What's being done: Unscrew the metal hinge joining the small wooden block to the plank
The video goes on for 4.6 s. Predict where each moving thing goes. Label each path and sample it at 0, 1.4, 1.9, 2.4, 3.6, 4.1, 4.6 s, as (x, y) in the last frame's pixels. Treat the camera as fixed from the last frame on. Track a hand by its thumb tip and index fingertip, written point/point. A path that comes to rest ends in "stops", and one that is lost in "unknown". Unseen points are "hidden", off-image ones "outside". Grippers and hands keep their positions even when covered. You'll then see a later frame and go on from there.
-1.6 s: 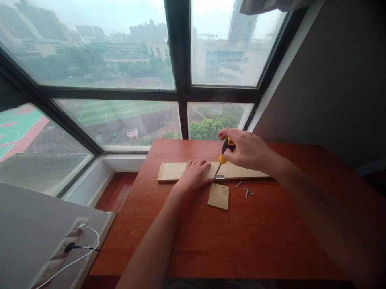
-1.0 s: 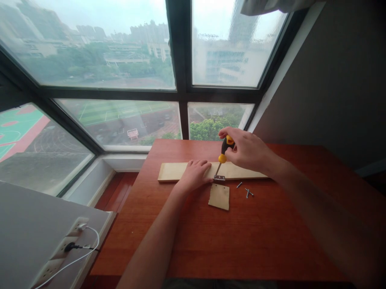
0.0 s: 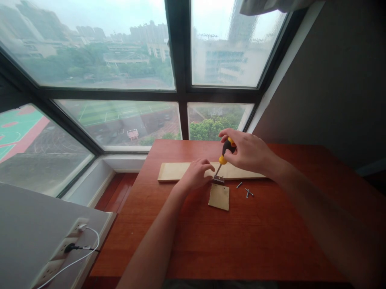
yellow and black screwdriver: (224, 158) (226, 157) (228, 157) (229, 156) (241, 159) (241, 162) (247, 165)
metal hinge: (218, 180) (218, 180) (218, 180) (218, 180) (224, 184) (226, 188) (229, 194)
left hand: (211, 177)/(215, 173) (212, 176)/(216, 176) (212, 176)/(217, 176) (214, 174)/(215, 176) (218, 182)/(220, 182) (219, 185)/(220, 187) (225, 193)/(226, 194)
right hand: (228, 150)/(220, 138) (231, 148)/(226, 140) (231, 147)/(228, 140) (231, 146)/(231, 142) (248, 146)/(249, 144) (246, 150)/(248, 147) (249, 151)/(251, 149)

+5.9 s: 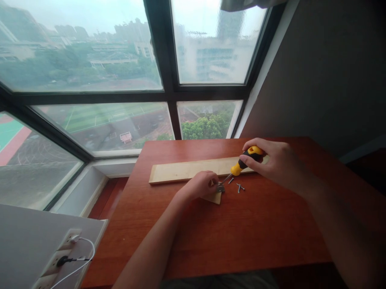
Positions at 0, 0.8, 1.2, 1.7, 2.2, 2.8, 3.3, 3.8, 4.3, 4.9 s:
yellow and black screwdriver: (238, 168) (240, 171) (240, 171) (240, 172) (243, 170) (276, 169) (246, 166) (238, 155) (232, 158) (233, 159)
left hand: (216, 187)/(218, 186) (213, 186)/(213, 187) (210, 186)/(213, 187) (212, 185)/(215, 187) (213, 182)/(214, 183) (231, 187)/(227, 188) (229, 185)/(228, 183) (230, 186)/(227, 186) (232, 191)/(228, 192) (209, 192)/(210, 188)
right hand: (243, 157)/(244, 153) (248, 163)/(250, 160) (248, 162)/(250, 159) (248, 162)/(250, 159) (251, 161)/(253, 159) (297, 160)/(297, 163) (259, 175)/(251, 168) (240, 157)/(236, 160) (235, 161)/(230, 163) (235, 163)/(232, 165)

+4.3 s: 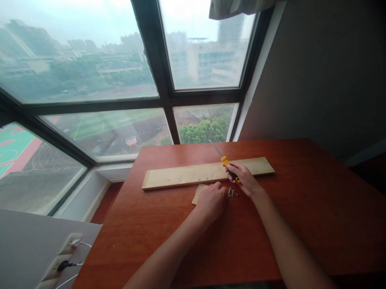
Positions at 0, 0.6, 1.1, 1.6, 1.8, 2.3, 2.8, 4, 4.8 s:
small wooden block: (198, 195) (198, 195) (198, 195) (198, 195) (198, 195) (209, 201) (206, 196) (200, 205) hidden
metal hinge: hidden (208, 194) (208, 195) (209, 195) (209, 196) (209, 195) (207, 200) (203, 201) (207, 201)
left hand: (226, 196)/(224, 198) (203, 197)/(204, 193) (206, 200)/(207, 195) (206, 199)/(207, 197) (206, 197)/(207, 198) (208, 198)/(212, 193) (207, 205)/(208, 195) (196, 203)/(200, 204) (206, 205)/(204, 200)

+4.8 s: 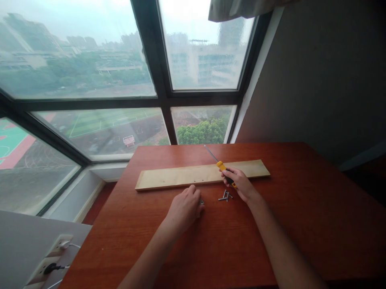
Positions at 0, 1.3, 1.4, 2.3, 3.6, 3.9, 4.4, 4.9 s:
long wooden plank: (203, 174) (203, 174) (203, 174) (195, 173) (156, 174) stops
small wooden block: hidden (186, 205) (186, 205) (186, 205) (186, 205) (180, 209) (132, 210) (125, 210)
metal hinge: (201, 203) (214, 193) (213, 194) (208, 194) (208, 194) hidden hidden hidden
left hand: (201, 207)/(199, 202) (211, 191)/(213, 190) (210, 190)/(213, 190) (205, 178)/(200, 165) (234, 196)/(232, 195) (211, 191)/(211, 192) (170, 190)/(169, 193) (166, 189)/(166, 193)

